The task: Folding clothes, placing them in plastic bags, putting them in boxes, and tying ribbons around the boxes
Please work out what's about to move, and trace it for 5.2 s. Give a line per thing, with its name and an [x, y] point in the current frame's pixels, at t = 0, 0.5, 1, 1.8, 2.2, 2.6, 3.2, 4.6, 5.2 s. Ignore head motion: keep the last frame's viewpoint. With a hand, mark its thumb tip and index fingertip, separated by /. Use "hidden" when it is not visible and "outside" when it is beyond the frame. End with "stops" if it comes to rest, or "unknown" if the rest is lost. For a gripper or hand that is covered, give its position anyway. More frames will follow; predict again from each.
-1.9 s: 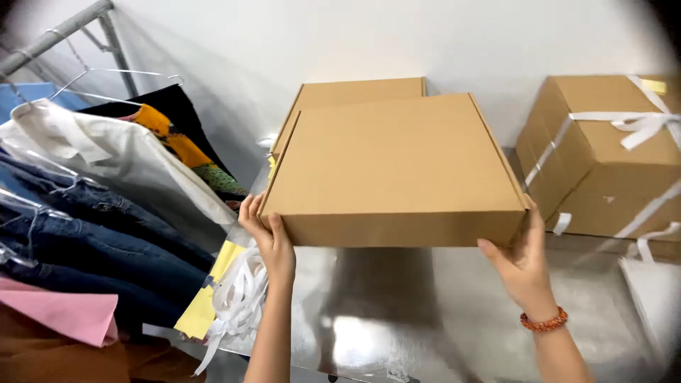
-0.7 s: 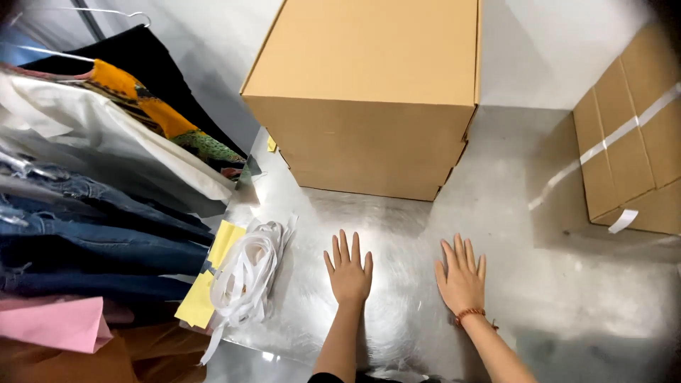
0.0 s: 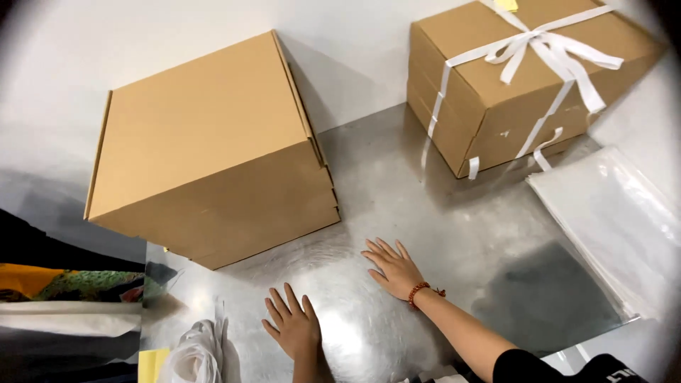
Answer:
brown cardboard gift box: [527, 59] [527, 59] [527, 59] [542, 45] [541, 103] [491, 232] [404, 297] stops
small yellow paper note: [507, 4] [507, 4] [507, 4] [519, 3] [534, 48] [487, 171] [388, 266] [332, 339] outside
long white ribbon: [530, 38] [530, 38] [530, 38] [549, 27] [554, 92] [489, 234] [405, 322] stops
left hand: [304, 298]/[284, 283] [365, 293]/[346, 277] [500, 155]/[470, 152] [543, 69]/[485, 102] [514, 162]/[465, 164] [423, 326]/[403, 302] outside [331, 340]/[328, 335] outside
right hand: [369, 270]/[362, 253] [465, 231]/[455, 226] [519, 234]/[506, 223] [518, 242]/[505, 232] [604, 208]/[567, 204] [612, 226]/[577, 226] [409, 268]/[413, 248] [359, 340]/[346, 345] [325, 354]/[318, 349]

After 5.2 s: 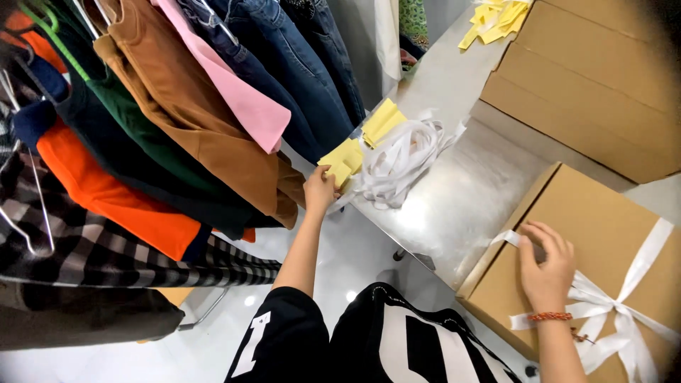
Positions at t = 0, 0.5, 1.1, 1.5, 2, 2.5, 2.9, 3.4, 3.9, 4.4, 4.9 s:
small yellow paper note: [339, 168] [351, 156] [355, 155] hidden hidden hidden hidden hidden hidden hidden hidden
long white ribbon: [615, 305] [615, 305] [615, 305] [615, 305] [615, 305] [615, 305] [607, 313] [600, 319] [597, 320] [638, 356] [593, 318]
left hand: [328, 177]/[331, 168] [346, 163]/[349, 157] [351, 155]/[350, 151] [352, 139]/[359, 134] [523, 270]/[536, 275] [540, 312]/[535, 286] [544, 317]/[537, 298] [506, 288]/[504, 270] [433, 248]/[427, 236] [400, 272]/[389, 249] outside/[581, 370]
right hand: [526, 238]/[522, 229] [534, 233]/[524, 227] [535, 231]/[527, 224] [536, 232]/[527, 227] [637, 299]/[652, 291] [611, 368]/[633, 358] [595, 364]/[613, 366] outside outside outside [562, 380]/[574, 377]

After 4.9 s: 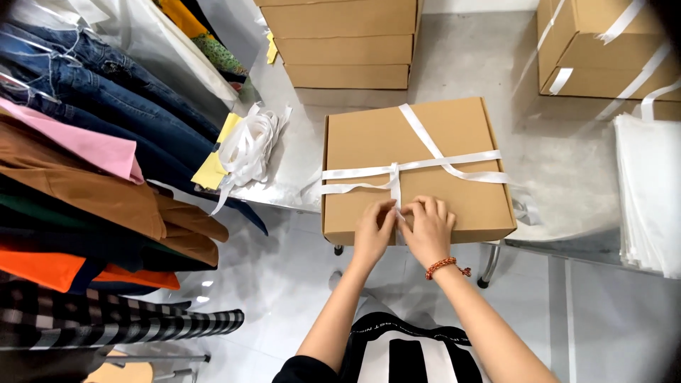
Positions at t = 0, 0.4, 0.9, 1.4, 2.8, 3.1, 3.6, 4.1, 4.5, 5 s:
brown cardboard gift box: [413, 170] [413, 170] [416, 169] [407, 166] [414, 179] [407, 189] [405, 190] [408, 189] [414, 191] [448, 169]
long white ribbon: [396, 170] [385, 169] [392, 186] [443, 270] [432, 171] [442, 175] [444, 145] [396, 170] [399, 179] [440, 161]
left hand: [394, 212]/[396, 202] [394, 233]/[384, 206] [385, 242]/[389, 200] [386, 237]/[390, 200] [398, 156]/[399, 154] [428, 131]/[425, 138] [418, 94]/[427, 89] [300, 54]/[303, 65] [333, 168]/[317, 156] [371, 186]/[341, 174]
right hand: [400, 221]/[406, 214] [413, 216]/[417, 210] [506, 237]/[481, 222] outside [477, 166]/[476, 155] [456, 158]/[451, 153] [470, 156]/[465, 145] [465, 151]/[459, 152] [458, 161]/[455, 155] [561, 156]/[554, 152]

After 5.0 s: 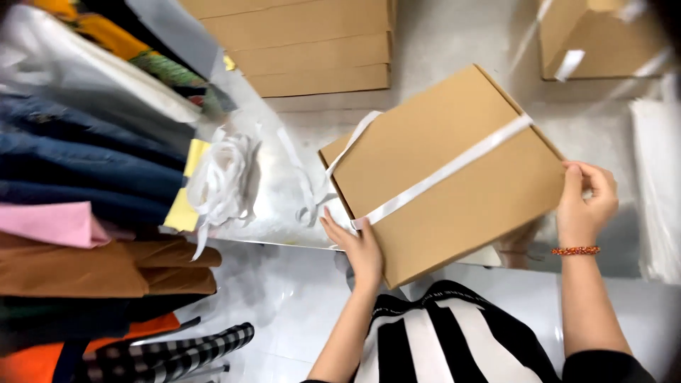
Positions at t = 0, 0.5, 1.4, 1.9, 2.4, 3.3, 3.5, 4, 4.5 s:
brown cardboard gift box: [445, 176] [461, 165] [490, 205] [528, 194] [451, 142] [437, 255] [435, 251] [443, 204] [380, 187]
long white ribbon: [436, 178] [467, 150] [426, 154] [327, 208] [315, 220] [292, 313] [311, 294] [315, 269] [239, 332]
left hand: [362, 222]/[326, 210] [428, 203]/[417, 176] [422, 141]/[415, 144] [260, 166]/[257, 174] [239, 239]/[252, 244] [214, 346]/[218, 339] [294, 298]/[296, 284] [298, 252]/[302, 245] [233, 323]/[227, 303]
right hand: [576, 169]/[567, 164] [544, 209]/[522, 219] [570, 182]/[558, 186] [654, 156]/[622, 158] [514, 165]/[502, 165] [530, 294]/[508, 269] [533, 278]/[508, 250] [534, 210]/[510, 200] [446, 221]/[451, 215]

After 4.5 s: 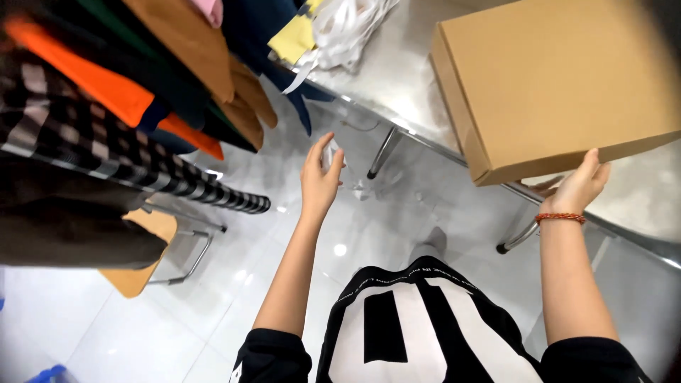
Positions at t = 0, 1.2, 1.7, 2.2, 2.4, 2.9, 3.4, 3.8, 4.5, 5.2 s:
brown cardboard gift box: [559, 85] [510, 104] stops
long white ribbon: [338, 165] [230, 222] [223, 183] [201, 196] [217, 208] [236, 273] [260, 265] [272, 247] [254, 262] [292, 261]
left hand: [340, 152]/[335, 133] [171, 267]/[178, 273] [126, 260]/[139, 261] [127, 265]/[139, 265] [162, 267]/[175, 263] [233, 268]/[236, 262] [215, 264]/[296, 238] [281, 286]/[303, 267] [204, 229]/[211, 205] [268, 259]/[336, 245]

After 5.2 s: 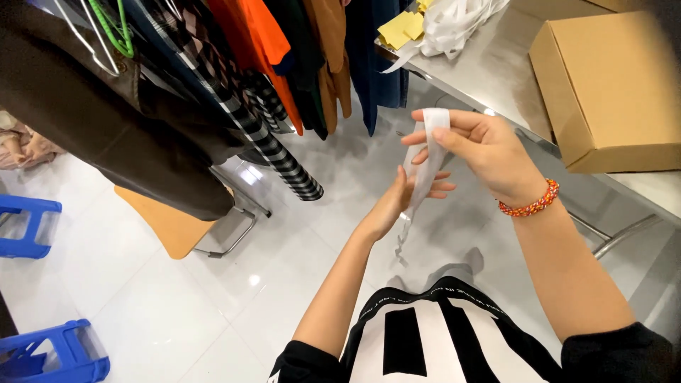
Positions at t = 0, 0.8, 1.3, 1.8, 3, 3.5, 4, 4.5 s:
long white ribbon: [426, 160] [399, 174] [377, 173] [415, 147] [423, 124] [463, 27] [457, 3] outside
left hand: [397, 161]/[449, 172] [408, 131]/[435, 125] [329, 126]/[352, 120] [413, 176]/[442, 183] [384, 134]/[390, 137] [426, 61]/[423, 63] [435, 53]/[427, 63] [449, 37]/[423, 45]
right hand: [436, 132]/[415, 117] [415, 166]/[381, 185] [416, 204]/[410, 214] [431, 99]/[412, 84] [459, 151]/[453, 145] [499, 43]/[488, 33] [480, 24]/[468, 17] outside

